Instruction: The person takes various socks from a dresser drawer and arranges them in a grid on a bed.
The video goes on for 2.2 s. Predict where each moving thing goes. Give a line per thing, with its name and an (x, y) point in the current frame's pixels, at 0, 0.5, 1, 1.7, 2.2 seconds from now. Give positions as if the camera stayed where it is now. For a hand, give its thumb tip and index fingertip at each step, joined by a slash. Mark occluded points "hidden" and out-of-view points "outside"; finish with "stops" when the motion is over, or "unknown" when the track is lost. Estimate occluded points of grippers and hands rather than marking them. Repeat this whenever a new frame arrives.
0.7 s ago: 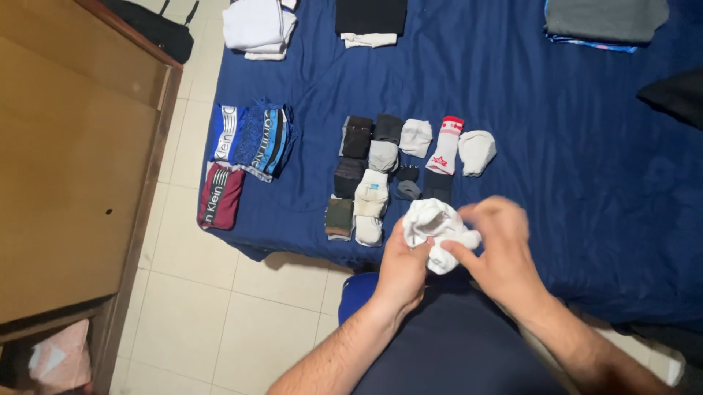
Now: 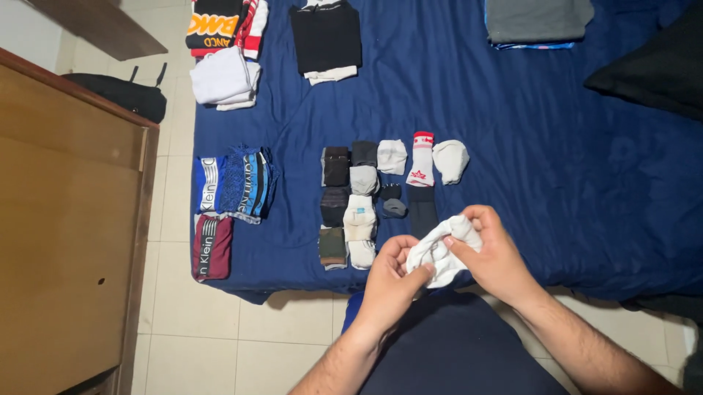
white sock bundle: (443, 250) (421, 254) (417, 254) (446, 221) (438, 241)
left hand: (430, 267)/(425, 247) (423, 253)/(420, 255) (407, 261)/(409, 257) (436, 267)/(438, 250) (428, 263)/(422, 243)
right hand: (447, 242)/(454, 218) (436, 268)/(423, 245) (423, 275)/(421, 265) (447, 224)/(452, 208) (448, 244)/(452, 225)

